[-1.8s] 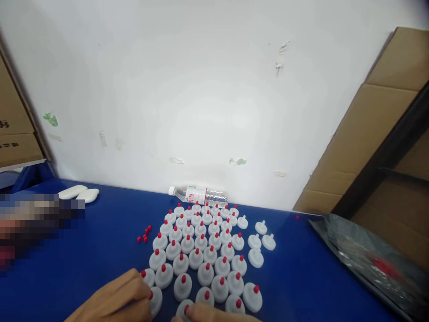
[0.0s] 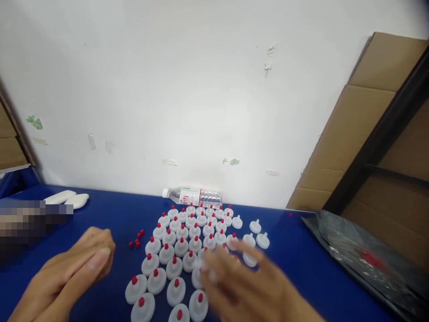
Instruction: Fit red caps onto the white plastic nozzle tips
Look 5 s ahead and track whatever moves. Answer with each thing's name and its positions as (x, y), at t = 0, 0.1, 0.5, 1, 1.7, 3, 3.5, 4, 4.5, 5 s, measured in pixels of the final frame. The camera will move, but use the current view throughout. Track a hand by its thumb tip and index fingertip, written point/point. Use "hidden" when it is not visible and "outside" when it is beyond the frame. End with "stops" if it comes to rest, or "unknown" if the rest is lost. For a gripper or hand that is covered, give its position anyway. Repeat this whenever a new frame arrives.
white plastic nozzle tip: (203, 259) (239, 221) hidden hidden (245, 217) stops
white plastic nozzle tip: (232, 241) (232, 241) (232, 241) (232, 241) (231, 241) hidden hidden (238, 225) (233, 233) (232, 234)
right hand: (214, 283)/(200, 283) (245, 236)/(230, 231) (249, 220)/(242, 210) (249, 224)/(242, 214) (236, 246)/(231, 252) unknown

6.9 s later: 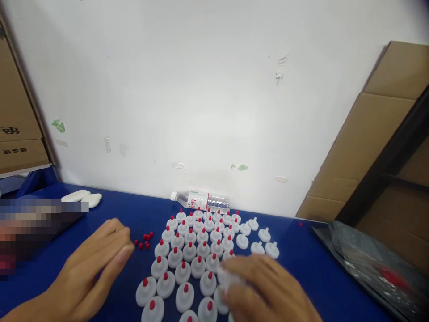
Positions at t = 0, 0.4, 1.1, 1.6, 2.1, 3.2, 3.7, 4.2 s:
white plastic nozzle tip: (228, 277) (242, 247) (240, 255) stops
white plastic nozzle tip: hidden hidden (255, 314) (258, 272) (244, 256) hidden (247, 258) (244, 242)
small red cap: hidden hidden (259, 307) (260, 254) (245, 257) hidden hidden hidden
left hand: (129, 241)/(123, 263) (150, 228)/(145, 227) (151, 233)/(145, 231) (147, 227)/(142, 228) (148, 228)/(146, 231) unknown
right hand: (235, 277)/(226, 275) (245, 247)/(238, 257) outside/(246, 309) (253, 260)/(252, 268) (244, 270)/(236, 254) unknown

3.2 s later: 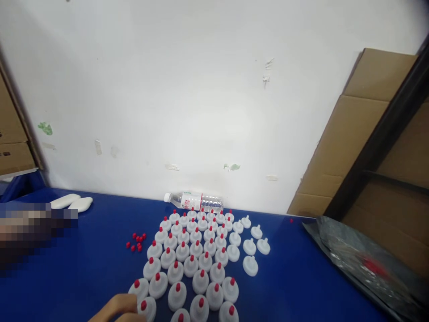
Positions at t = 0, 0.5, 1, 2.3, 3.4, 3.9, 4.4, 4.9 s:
white plastic nozzle tip: hidden (237, 255) (235, 240) (236, 271) stops
white plastic nozzle tip: hidden hidden hidden hidden hidden (158, 304) (233, 242) (259, 221)

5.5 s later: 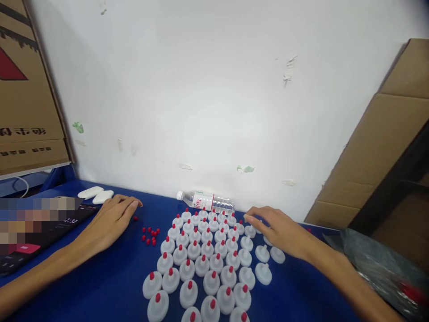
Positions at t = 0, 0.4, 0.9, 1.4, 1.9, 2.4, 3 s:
white plastic nozzle tip: (239, 228) (240, 227) (237, 220) (174, 307) (183, 274) (262, 228) (262, 240)
left hand: (138, 203)/(142, 207) (142, 202)/(145, 218) (145, 209)/(149, 213) (158, 309)/(160, 313) (134, 263)/(118, 298) (153, 220)/(150, 222) (153, 222)/(155, 217)
right hand: (248, 215)/(246, 221) (240, 229)/(234, 227) (233, 218)/(232, 218) outside/(161, 303) (175, 310)/(168, 315) (251, 221)/(254, 233) (254, 219)/(254, 230)

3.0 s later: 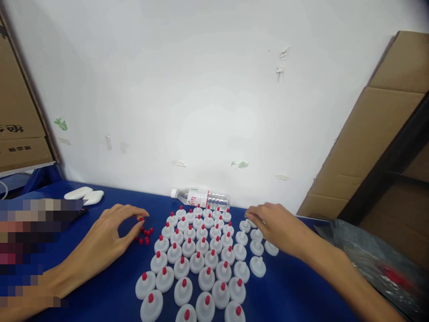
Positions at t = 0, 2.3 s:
right hand: (249, 214)/(249, 225) (217, 234)/(204, 237)

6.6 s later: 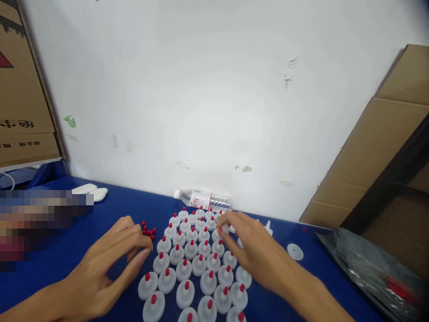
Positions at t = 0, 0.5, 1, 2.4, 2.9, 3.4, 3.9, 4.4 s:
white plastic nozzle tip: (225, 229) (222, 225) (219, 220) hidden hidden hidden hidden hidden
white plastic nozzle tip: hidden hidden hidden (230, 224) (177, 317) (181, 312) (234, 244) (231, 252)
white plastic nozzle tip: (230, 259) (230, 259) (230, 259) (230, 259) (230, 259) (230, 259) (230, 259) (225, 275)
small red cap: hidden hidden (132, 270) (127, 255) (123, 250) hidden hidden hidden
small red cap: hidden hidden hidden (238, 216) (209, 224) (179, 231) (146, 239) hidden

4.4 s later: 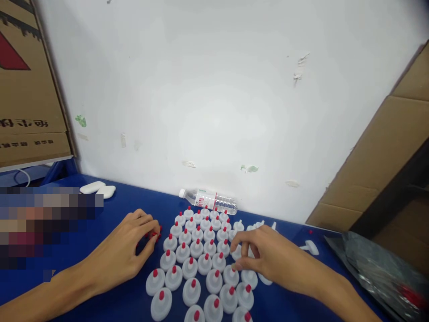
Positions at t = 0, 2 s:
white plastic nozzle tip: (231, 275) (238, 242)
left hand: (160, 235)/(156, 244) (143, 236)/(142, 244)
right hand: (232, 262)/(232, 258) (238, 244)/(236, 243)

